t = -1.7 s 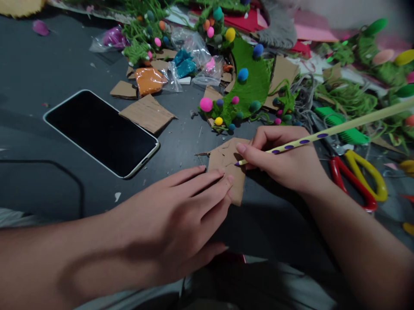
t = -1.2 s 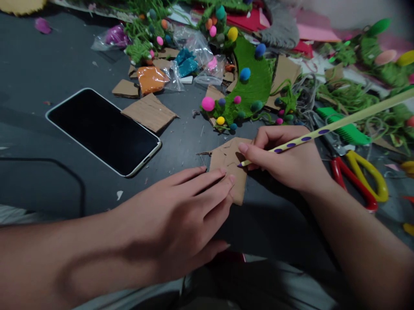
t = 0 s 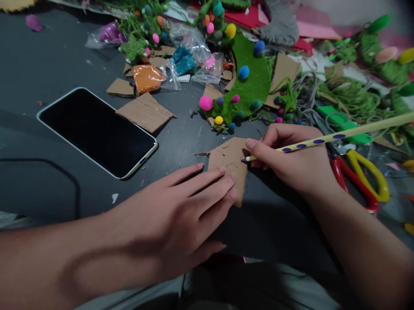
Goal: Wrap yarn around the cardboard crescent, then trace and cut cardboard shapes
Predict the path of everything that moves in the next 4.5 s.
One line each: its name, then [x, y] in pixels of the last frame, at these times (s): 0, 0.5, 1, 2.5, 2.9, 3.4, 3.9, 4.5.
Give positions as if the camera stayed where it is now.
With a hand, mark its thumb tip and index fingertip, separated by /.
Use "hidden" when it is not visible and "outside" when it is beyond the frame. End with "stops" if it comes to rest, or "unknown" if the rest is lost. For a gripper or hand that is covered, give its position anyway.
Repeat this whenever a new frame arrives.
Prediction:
right hand: [239, 145]/[260, 158] [240, 149]/[259, 161] [242, 150]/[260, 162] [240, 153]/[259, 165] [239, 153]/[260, 165] [243, 149]/[260, 161] [241, 151]/[259, 165] [248, 142]/[267, 156]

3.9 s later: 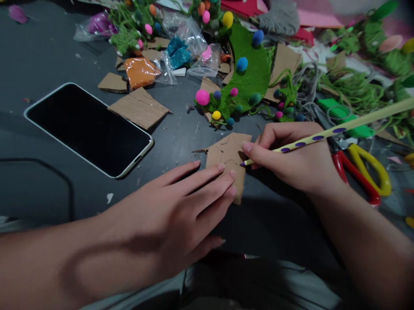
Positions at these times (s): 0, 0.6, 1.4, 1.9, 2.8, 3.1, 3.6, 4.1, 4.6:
cardboard piece with pencil outline: [227, 163] [227, 163] [220, 160] [218, 159] stops
yellow pencil with purple spots: [327, 133] [335, 129] [341, 144] [338, 136] [331, 131] [331, 131] [330, 133] [331, 130] [329, 130]
left hand: [224, 232]/[236, 191] [225, 231]/[237, 191] [217, 212]/[221, 180] [212, 207]/[222, 173] stops
right hand: [240, 147]/[258, 161] [247, 138]/[267, 152] [265, 120]/[249, 143] [239, 153]/[263, 158] [235, 151]/[262, 161] [235, 150]/[262, 161] [235, 152]/[262, 162] [236, 143]/[262, 158] [235, 149]/[263, 162]

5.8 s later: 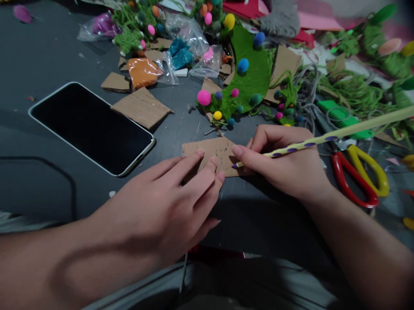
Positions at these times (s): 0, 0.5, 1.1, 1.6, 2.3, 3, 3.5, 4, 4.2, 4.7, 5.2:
yellow pencil with purple spots: [323, 139] [322, 137] [321, 138] [318, 140] [321, 137] [320, 137] [323, 135] [325, 135] [328, 135] stops
right hand: [229, 155]/[252, 163] [230, 153]/[253, 163] [231, 151]/[255, 163] [231, 152]/[254, 164] [230, 150]/[253, 163] [235, 155]/[258, 165] [238, 152]/[261, 164] [240, 153]/[263, 164] [237, 155]/[260, 165] [240, 152]/[263, 164] [233, 156]/[257, 166]

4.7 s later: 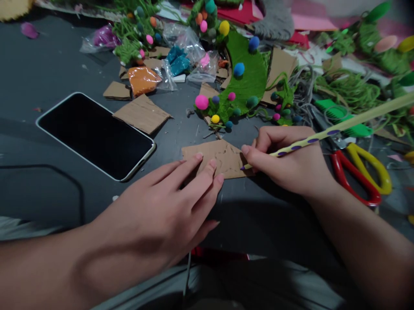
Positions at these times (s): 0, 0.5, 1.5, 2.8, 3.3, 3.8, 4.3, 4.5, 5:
yellow pencil with purple spots: [326, 133] [325, 135] [334, 128] [333, 127] [333, 127] [330, 127] [331, 127] [333, 127] [346, 126]
right hand: [239, 154]/[261, 165] [232, 158]/[255, 167] [243, 137]/[265, 150] [248, 137]/[266, 150] [245, 137]/[264, 151] [246, 137]/[261, 151] [244, 137]/[260, 150] [245, 138]/[264, 152] [251, 125]/[267, 143]

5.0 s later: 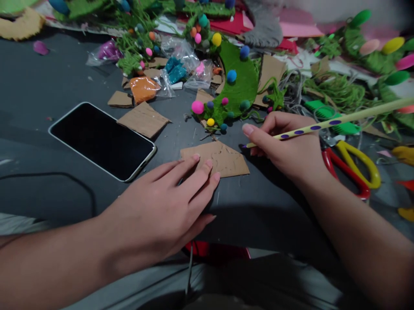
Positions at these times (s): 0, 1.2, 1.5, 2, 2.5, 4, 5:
cardboard piece with pencil outline: [215, 160] [205, 157] stops
yellow pencil with purple spots: [323, 126] [309, 149] [305, 149] [304, 149] stops
left hand: [209, 209]/[219, 177] [208, 219]/[222, 187] stops
right hand: [242, 127]/[258, 143] [223, 172]/[242, 169] [218, 174]/[242, 177] stops

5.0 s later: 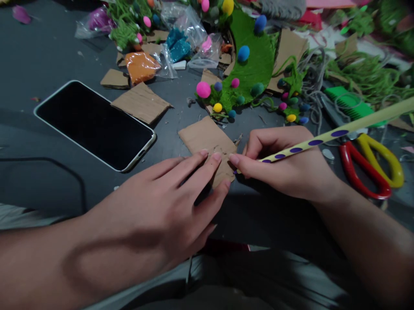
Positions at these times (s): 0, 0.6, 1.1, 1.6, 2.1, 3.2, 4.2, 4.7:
cardboard piece with pencil outline: [210, 149] [209, 150] [210, 154] [209, 155] [219, 159] [169, 55] [191, 74] [192, 76]
scissors with red and yellow handles: [356, 149] [356, 149] [356, 149] [356, 149] [356, 149] [350, 155] outside hidden
left hand: [211, 216]/[228, 177] [212, 215]/[227, 179] [203, 173]/[214, 168] [193, 140]/[192, 124] [218, 185]/[212, 122] [165, 54]/[163, 55] [192, 70]/[182, 75] [190, 76]/[182, 80]
right hand: [225, 167]/[251, 171] [226, 158]/[254, 164] [258, 124]/[279, 136] [353, 128]/[334, 100] [261, 177]/[261, 150] [347, 157]/[352, 152] [387, 162]/[404, 160] outside

